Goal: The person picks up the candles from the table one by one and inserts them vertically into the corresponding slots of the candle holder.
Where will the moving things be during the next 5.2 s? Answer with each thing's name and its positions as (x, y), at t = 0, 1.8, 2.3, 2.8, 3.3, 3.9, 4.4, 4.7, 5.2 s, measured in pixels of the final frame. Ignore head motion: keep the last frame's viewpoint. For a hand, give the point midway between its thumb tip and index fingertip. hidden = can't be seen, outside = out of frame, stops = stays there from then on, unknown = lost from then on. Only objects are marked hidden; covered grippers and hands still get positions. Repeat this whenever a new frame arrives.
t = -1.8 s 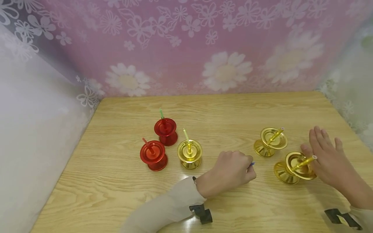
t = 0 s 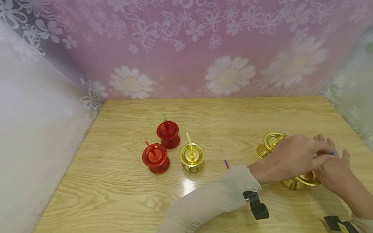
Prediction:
blue candle: (333, 153) (336, 156) (336, 162) (331, 159) (331, 159) (329, 158) (329, 157) (327, 158) (326, 161)
left hand: (337, 155) (333, 163) (338, 165) (333, 161) (331, 164) (327, 165) (327, 167) (325, 168) (311, 174)

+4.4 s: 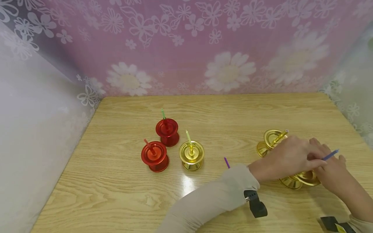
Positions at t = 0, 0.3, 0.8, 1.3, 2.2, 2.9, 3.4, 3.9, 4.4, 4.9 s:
purple candle: (227, 163) (227, 163) (227, 163) hidden hidden hidden hidden hidden (257, 146) (269, 129)
left hand: (328, 165) (326, 166) (312, 172) (252, 163) (230, 165) (229, 167) (236, 164) (242, 155) (255, 146) (273, 130)
right hand: (312, 147) (310, 147) (313, 147) (312, 147) (290, 121) (288, 122) stops

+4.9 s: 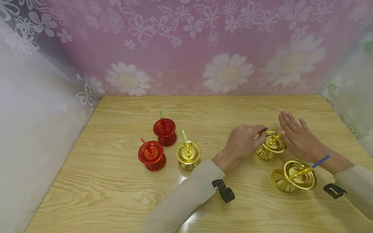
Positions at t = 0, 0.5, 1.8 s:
purple candle: (265, 129) (282, 122) (290, 125)
left hand: (269, 131) (286, 124) (294, 127)

